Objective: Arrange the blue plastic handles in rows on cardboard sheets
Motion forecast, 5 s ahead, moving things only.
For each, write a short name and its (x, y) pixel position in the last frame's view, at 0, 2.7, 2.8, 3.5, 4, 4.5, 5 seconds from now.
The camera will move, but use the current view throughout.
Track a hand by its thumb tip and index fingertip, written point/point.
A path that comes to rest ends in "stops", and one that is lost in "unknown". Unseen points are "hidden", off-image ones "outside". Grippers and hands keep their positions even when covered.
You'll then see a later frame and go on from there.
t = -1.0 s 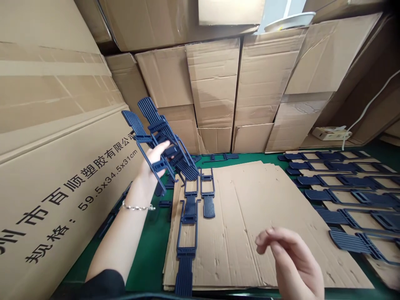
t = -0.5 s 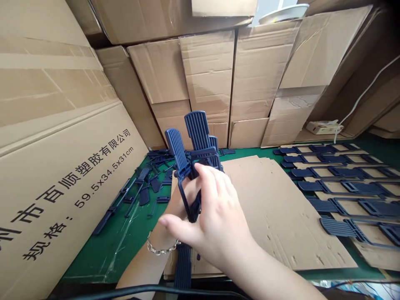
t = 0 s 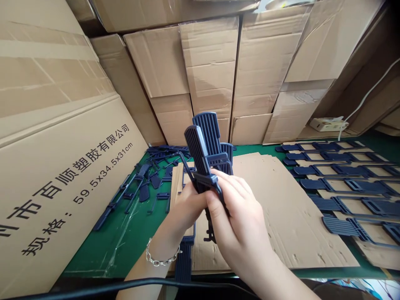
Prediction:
bunch of blue plastic handles: (214, 154) hidden hidden (82, 230) (89, 228) (95, 226) (99, 225)
blue plastic handle: (209, 185) (254, 251) (243, 254) (221, 260) (226, 250) (219, 236) (212, 235)
right hand: (214, 195)/(203, 178) (243, 251)/(238, 226) (240, 258)/(230, 232) (216, 266)/(209, 237) (222, 260)/(212, 238) (216, 239)/(210, 220) (208, 234)/(203, 219)

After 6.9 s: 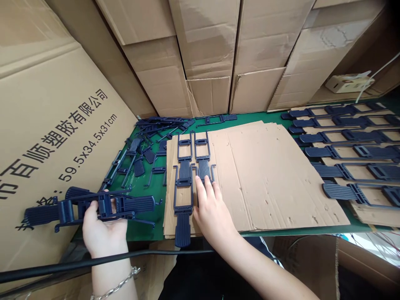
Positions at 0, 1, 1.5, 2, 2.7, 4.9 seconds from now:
bunch of blue plastic handles: (94, 208) (103, 204) (99, 204) (146, 184) (177, 186) (110, 200)
blue plastic handle: (206, 203) (205, 202) (205, 200) (206, 193) stops
blue plastic handle: hidden hidden hidden hidden (152, 170) (271, 172)
left hand: (98, 201)/(99, 195) (107, 198)/(108, 193) (105, 198)/(104, 192) (153, 178)/(152, 174) (177, 193)/(183, 184) (120, 190)/(109, 188)
right hand: (202, 205)/(194, 180) (202, 204)/(194, 177) (199, 200)/(200, 173) (191, 207)/(190, 195) (201, 179)/(203, 188) (242, 190)/(246, 180)

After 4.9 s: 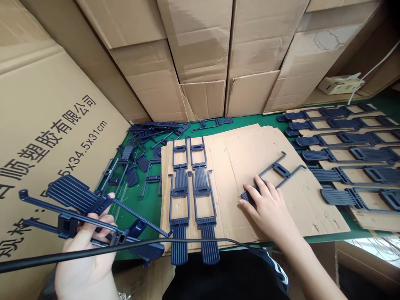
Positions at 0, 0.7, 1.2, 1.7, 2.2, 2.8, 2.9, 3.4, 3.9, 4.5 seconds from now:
bunch of blue plastic handles: (97, 223) (104, 221) (108, 224) (124, 221) (129, 222) (134, 221) (136, 220) (183, 217) (181, 214) (93, 219)
blue plastic handle: (270, 179) (240, 175) (221, 162) (219, 161) stops
blue plastic handle: hidden hidden hidden hidden hidden hidden hidden (172, 190) (216, 182) (260, 174)
left hand: (108, 211)/(96, 208) (111, 208)/(104, 210) (111, 212)/(108, 210) (125, 211)/(119, 211) (130, 209)/(126, 210) (132, 211)/(126, 214) (134, 207)/(131, 208) (171, 189)/(169, 181) (175, 194)/(174, 175) (90, 209)/(79, 192)
right hand: (242, 199)/(245, 188) (239, 207)/(238, 178) (219, 193)/(219, 164) (214, 193)/(217, 162) (212, 191)/(215, 161) (212, 185)/(214, 161) (213, 181)/(215, 158) (200, 208)/(193, 200) (231, 188)/(227, 186) (263, 188)/(262, 181)

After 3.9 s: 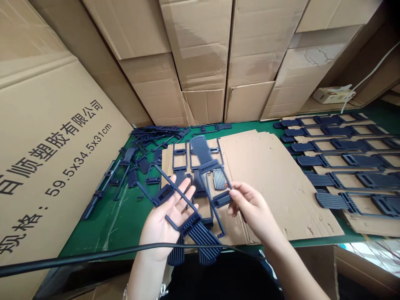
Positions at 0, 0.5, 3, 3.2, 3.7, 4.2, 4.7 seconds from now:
bunch of blue plastic handles: (180, 212) (97, 215) hidden hidden hidden (83, 231) (85, 232)
blue plastic handle: (214, 183) (255, 177) (269, 215) (257, 231) (244, 233) (236, 230) (235, 230)
left hand: (175, 194)/(174, 176) (95, 206)/(86, 189) unknown
right hand: (228, 189)/(225, 188) (258, 189)/(258, 184) (259, 206)/(257, 191) (247, 224)/(243, 205) (239, 232)/(231, 216) (232, 230)/(223, 214) (232, 228)/(224, 213)

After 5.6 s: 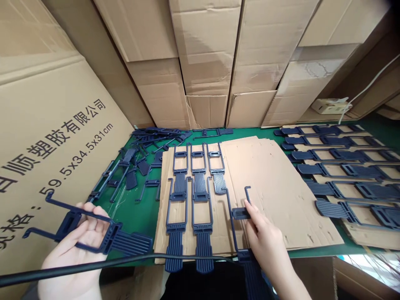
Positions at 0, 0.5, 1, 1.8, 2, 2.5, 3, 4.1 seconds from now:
bunch of blue plastic handles: (93, 231) (96, 232) (102, 226) (105, 227) (105, 227) (105, 227) (110, 222) (131, 207)
blue plastic handle: (245, 237) (238, 219) (238, 208) (225, 222) (224, 221) (224, 218) (224, 218) (224, 215)
left hand: (89, 229)/(81, 205) (92, 228)/(86, 205) (101, 221)/(93, 200) (104, 223)/(98, 200) (104, 224)/(98, 200) (104, 223)/(98, 200) (107, 219)/(100, 198) (131, 204)/(121, 188)
right hand: (251, 219)/(243, 202) (244, 200)/(235, 186) (249, 196)/(244, 181) (234, 205)/(227, 192) (234, 205)/(227, 191) (234, 205)/(227, 189) (233, 204)/(226, 189) (227, 200)/(225, 189)

